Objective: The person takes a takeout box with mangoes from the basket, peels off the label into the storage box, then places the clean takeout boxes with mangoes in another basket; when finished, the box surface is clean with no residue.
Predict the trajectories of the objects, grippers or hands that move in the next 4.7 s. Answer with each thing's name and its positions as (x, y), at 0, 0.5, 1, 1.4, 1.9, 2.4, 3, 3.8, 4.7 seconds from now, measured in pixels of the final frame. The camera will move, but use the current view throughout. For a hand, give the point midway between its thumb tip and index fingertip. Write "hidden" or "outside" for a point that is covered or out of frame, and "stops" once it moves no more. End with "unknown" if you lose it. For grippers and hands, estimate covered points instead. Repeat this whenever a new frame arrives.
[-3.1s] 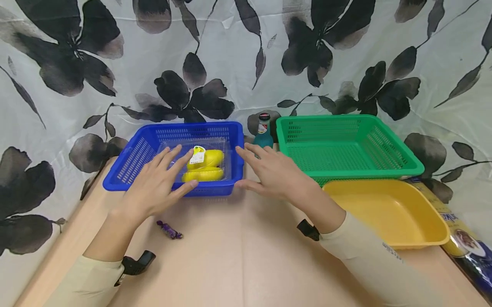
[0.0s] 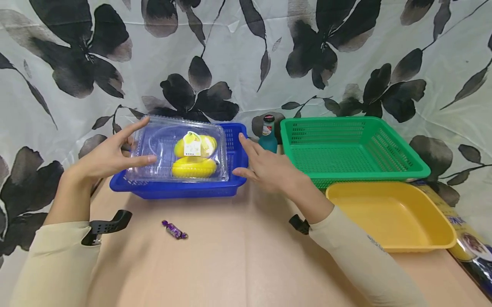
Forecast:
clear takeout box with mangoes: (178, 150) (175, 148) (195, 166) (220, 180) (247, 200) (269, 220) (274, 229) (272, 235) (271, 235)
white and yellow label: (192, 145) (188, 141) (210, 162) (232, 176) (260, 194) (275, 209) (279, 216) (278, 226) (277, 224)
left hand: (148, 138) (134, 137) (152, 149) (175, 164) (197, 190) (212, 215) (223, 226) (227, 233) (226, 229)
right hand: (234, 153) (245, 155) (259, 175) (278, 193) (304, 203) (323, 215) (323, 223) (318, 231) (274, 228)

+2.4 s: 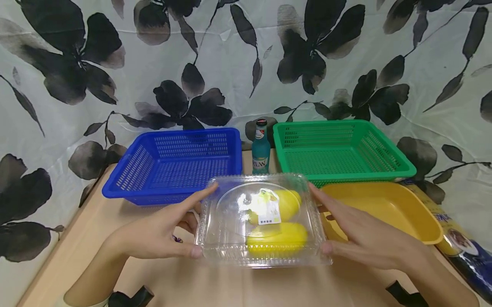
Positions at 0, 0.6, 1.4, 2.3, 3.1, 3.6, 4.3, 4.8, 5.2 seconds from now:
clear takeout box with mangoes: (263, 220) (268, 229) (266, 237) stops
white and yellow label: (268, 209) (272, 217) (272, 227) (271, 225) (266, 223) (265, 217) (275, 209) (288, 209) (308, 201)
left hand: (206, 217) (217, 228) (222, 236) stops
right hand: (315, 215) (315, 223) (311, 231) (268, 229) (274, 238) (270, 225) (272, 208) (289, 204) (310, 197)

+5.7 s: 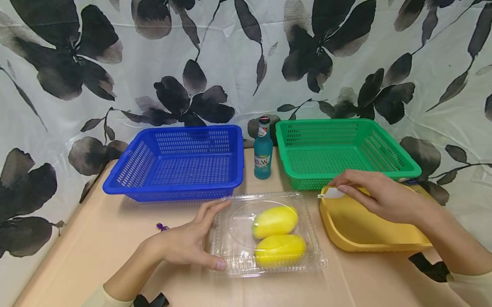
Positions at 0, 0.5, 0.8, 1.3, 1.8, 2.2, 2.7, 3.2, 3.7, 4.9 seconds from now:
white and yellow label: (332, 194) (349, 197) (359, 199) (375, 210) (373, 215) (371, 216) (369, 215) (376, 212) stops
right hand: (337, 192) (352, 198) (362, 200) (377, 210) (376, 225) (370, 223) (365, 221) (358, 217) (341, 210) (302, 230)

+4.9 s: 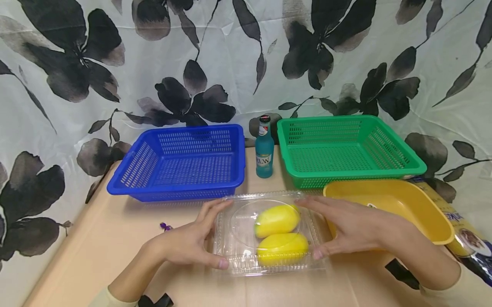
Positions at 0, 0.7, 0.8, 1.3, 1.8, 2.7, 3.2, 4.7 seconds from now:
clear takeout box with mangoes: (270, 234) (270, 234) (270, 235) (275, 229) (292, 213) (331, 163) (336, 143) (332, 154)
left hand: (228, 232) (233, 240) (234, 240) (236, 237) (249, 222) (288, 175) (299, 153) (309, 151)
right hand: (302, 229) (306, 233) (308, 232) (318, 228) (341, 215) (371, 168) (371, 148) (354, 151)

